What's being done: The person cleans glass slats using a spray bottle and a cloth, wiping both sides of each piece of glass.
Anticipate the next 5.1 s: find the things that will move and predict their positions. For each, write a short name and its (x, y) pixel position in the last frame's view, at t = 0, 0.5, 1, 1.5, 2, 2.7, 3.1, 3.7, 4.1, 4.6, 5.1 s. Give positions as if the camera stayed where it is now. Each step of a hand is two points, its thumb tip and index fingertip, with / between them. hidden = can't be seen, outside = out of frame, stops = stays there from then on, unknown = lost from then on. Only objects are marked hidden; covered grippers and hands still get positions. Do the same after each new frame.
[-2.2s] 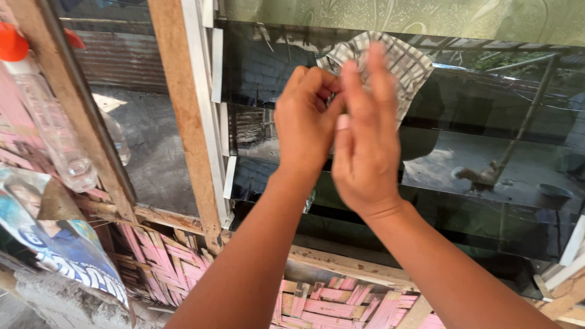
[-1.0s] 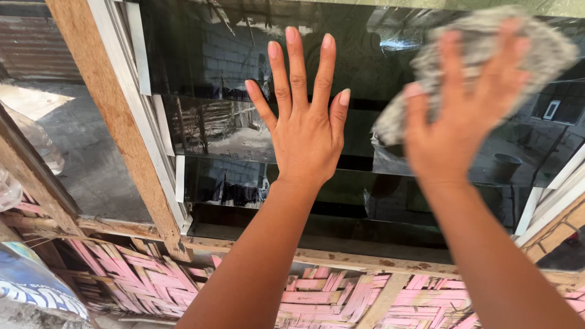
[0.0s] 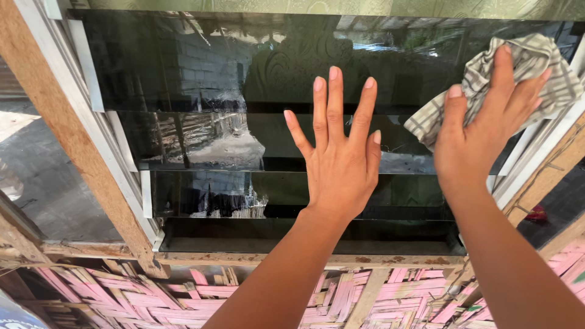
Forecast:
grey and white checked cloth: (498, 87) (513, 100) (427, 101) (522, 75) (526, 72) (502, 126) (442, 132) (451, 151) (480, 151) (483, 133) (396, 125)
left hand: (372, 132)/(368, 82) (364, 136)/(368, 91) (345, 141)/(343, 98) (348, 141)/(344, 100) (348, 142)/(345, 101) (339, 153)/(330, 108) (331, 155)/(317, 111) (333, 158)/(318, 111) (326, 163)/(321, 112) (318, 163)/(314, 113) (327, 161)/(322, 113)
right hand: (457, 91)/(506, 56) (479, 101)/(532, 71) (379, 127)/(398, 81) (495, 74)/(543, 40) (505, 66)/(552, 29) (463, 134)/(519, 107) (397, 146)/(437, 108) (414, 158)/(455, 125) (453, 154)/(496, 127) (465, 150)/(509, 115) (362, 147)/(375, 100)

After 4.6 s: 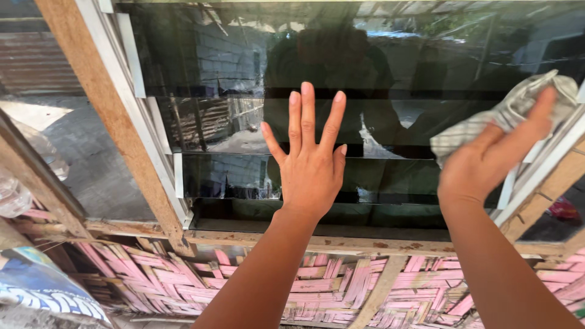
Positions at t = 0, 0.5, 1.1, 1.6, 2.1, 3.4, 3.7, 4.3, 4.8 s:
grey and white checked cloth: (510, 117) (421, 108) (435, 112) (413, 109) (364, 112) (204, 110) (230, 114) (215, 130) (198, 131)
left hand: (341, 147)/(340, 97) (350, 145)/(347, 97) (408, 149)/(434, 110) (415, 139)/(425, 97) (388, 133)/(381, 89) (251, 106)/(191, 80) (277, 116)/(224, 82) (247, 106)/(181, 107) (232, 117)/(183, 112)
right hand: (490, 135)/(538, 98) (385, 130)/(400, 84) (430, 130)/(436, 99) (447, 133)/(438, 100) (443, 124)/(468, 81) (414, 122)/(454, 83) (411, 123)/(452, 84) (404, 143)/(452, 113) (402, 149)/(452, 114)

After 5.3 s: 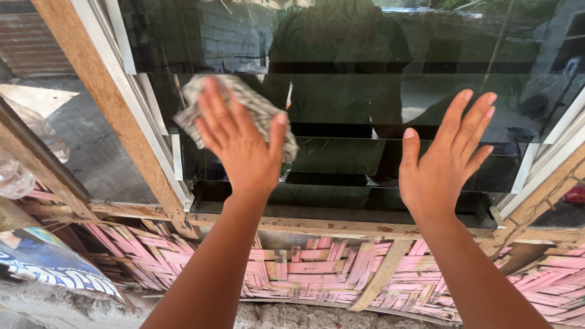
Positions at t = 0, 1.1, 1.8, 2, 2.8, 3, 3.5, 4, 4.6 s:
grey and white checked cloth: (235, 119) (334, 121) (347, 115) (343, 112) (409, 120) (406, 118) (459, 120) (515, 121) (506, 116)
left hand: (280, 113)/(223, 87) (375, 135)/(343, 92) (386, 135)/(369, 88) (352, 134)/(358, 90) (301, 141)/(302, 101) (309, 138)/(302, 95) (329, 140)/(299, 96) (328, 142)/(305, 98) (334, 140)/(305, 98)
right hand: (410, 129)/(468, 93) (413, 135)/(468, 95) (398, 144)/(436, 104) (373, 157)/(371, 118) (368, 128)/(395, 93) (366, 135)/(388, 98) (411, 135)/(445, 100) (474, 120)/(531, 96) (458, 121)/(510, 96)

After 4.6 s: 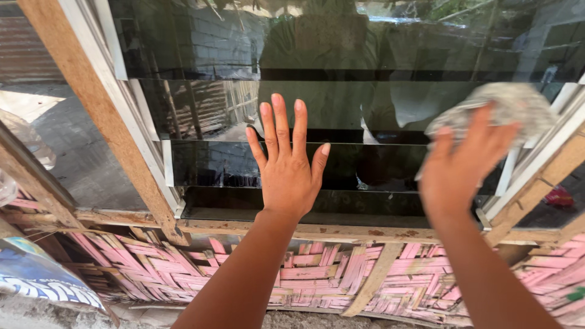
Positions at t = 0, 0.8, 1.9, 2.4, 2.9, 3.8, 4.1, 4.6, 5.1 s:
grey and white checked cloth: (489, 121) (440, 159) (342, 176) (312, 177) (333, 173) (269, 174) (257, 174) (199, 173) (211, 171)
left hand: (326, 145)/(297, 104) (310, 150)/(293, 109) (265, 191)/(260, 151) (243, 190)/(238, 153) (219, 199)/(218, 168) (263, 195)/(262, 166) (257, 193)/(260, 157) (216, 182)/(203, 151) (244, 184)/(218, 147)
right hand: (445, 125)/(492, 101) (404, 172)/(424, 146) (320, 193)/(321, 172) (285, 191)/(290, 166) (305, 186)/(313, 157) (290, 193)/(290, 172) (275, 192)/(274, 175) (317, 192)/(313, 170) (331, 206)/(320, 172)

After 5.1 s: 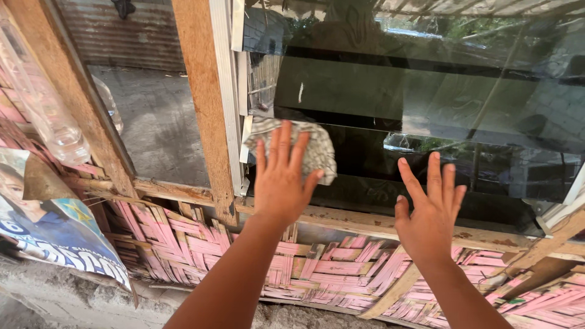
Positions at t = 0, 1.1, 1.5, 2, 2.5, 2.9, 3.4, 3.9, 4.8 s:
grey and white checked cloth: (291, 150) (319, 154) (355, 159) (394, 167) (424, 169) (444, 169) (482, 176) (521, 182) (543, 188)
left hand: (321, 167)/(300, 128) (353, 167)/(330, 133) (382, 176)/(372, 138) (417, 198)/(422, 158) (445, 194)/(452, 157) (443, 192)/(454, 157) (416, 187)/(416, 143) (407, 186)/(406, 145) (395, 193)/(401, 144)
right hand: (402, 198)/(400, 163) (442, 214)/(458, 171) (450, 220)/(461, 173) (448, 222)/(458, 174) (453, 223)/(465, 174) (459, 199)/(459, 164) (456, 188)/(476, 159) (493, 185)/(534, 157) (524, 199)/(561, 167)

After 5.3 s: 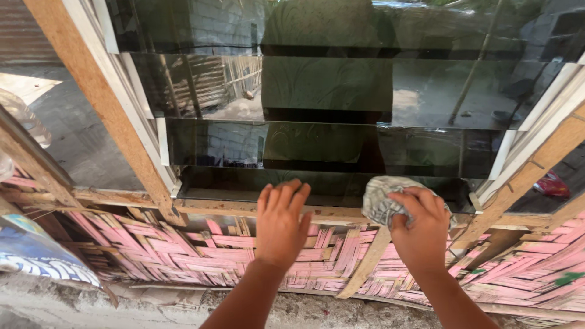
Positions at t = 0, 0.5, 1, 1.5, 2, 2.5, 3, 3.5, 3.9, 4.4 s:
grey and white checked cloth: (399, 202) (386, 198) (385, 195) (386, 194) (371, 192) (382, 196) (417, 198) (427, 199) (408, 207) (539, 245)
left hand: (309, 214)/(306, 187) (289, 212)/(285, 175) (291, 209)/(280, 177) (291, 208)/(282, 179) (291, 208)/(281, 180) (291, 208)/(282, 180) (295, 211)/(286, 180) (318, 214)/(313, 186) (356, 213)/(358, 181) (542, 247)/(519, 222)
right hand: (400, 217)/(391, 196) (364, 207)/(370, 180) (363, 196)/(374, 176) (371, 198)/(377, 177) (355, 201)/(359, 178) (358, 198)/(372, 179) (404, 198)/(407, 179) (416, 202)/(420, 182) (415, 213)/(419, 191) (573, 224)/(555, 215)

